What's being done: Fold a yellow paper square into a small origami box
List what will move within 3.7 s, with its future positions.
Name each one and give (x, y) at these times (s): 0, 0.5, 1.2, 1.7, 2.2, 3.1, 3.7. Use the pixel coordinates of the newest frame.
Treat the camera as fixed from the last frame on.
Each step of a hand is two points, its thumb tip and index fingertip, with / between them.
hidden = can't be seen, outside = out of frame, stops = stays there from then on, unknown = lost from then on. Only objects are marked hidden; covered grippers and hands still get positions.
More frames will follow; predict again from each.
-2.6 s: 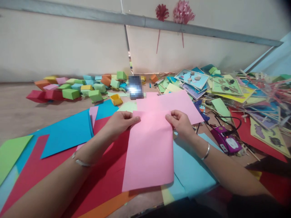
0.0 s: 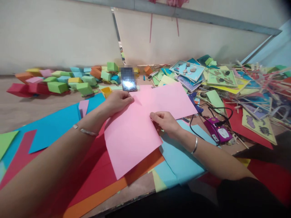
pink paper sheet: (132, 134) (127, 129) (127, 128) (129, 118) (133, 101) (134, 133) (133, 136)
right hand: (147, 112)/(154, 123) (148, 118)/(154, 123) (147, 123)/(153, 127) (157, 114)/(146, 107) (162, 104)/(164, 111) (156, 110)/(160, 115) (152, 113)/(156, 118)

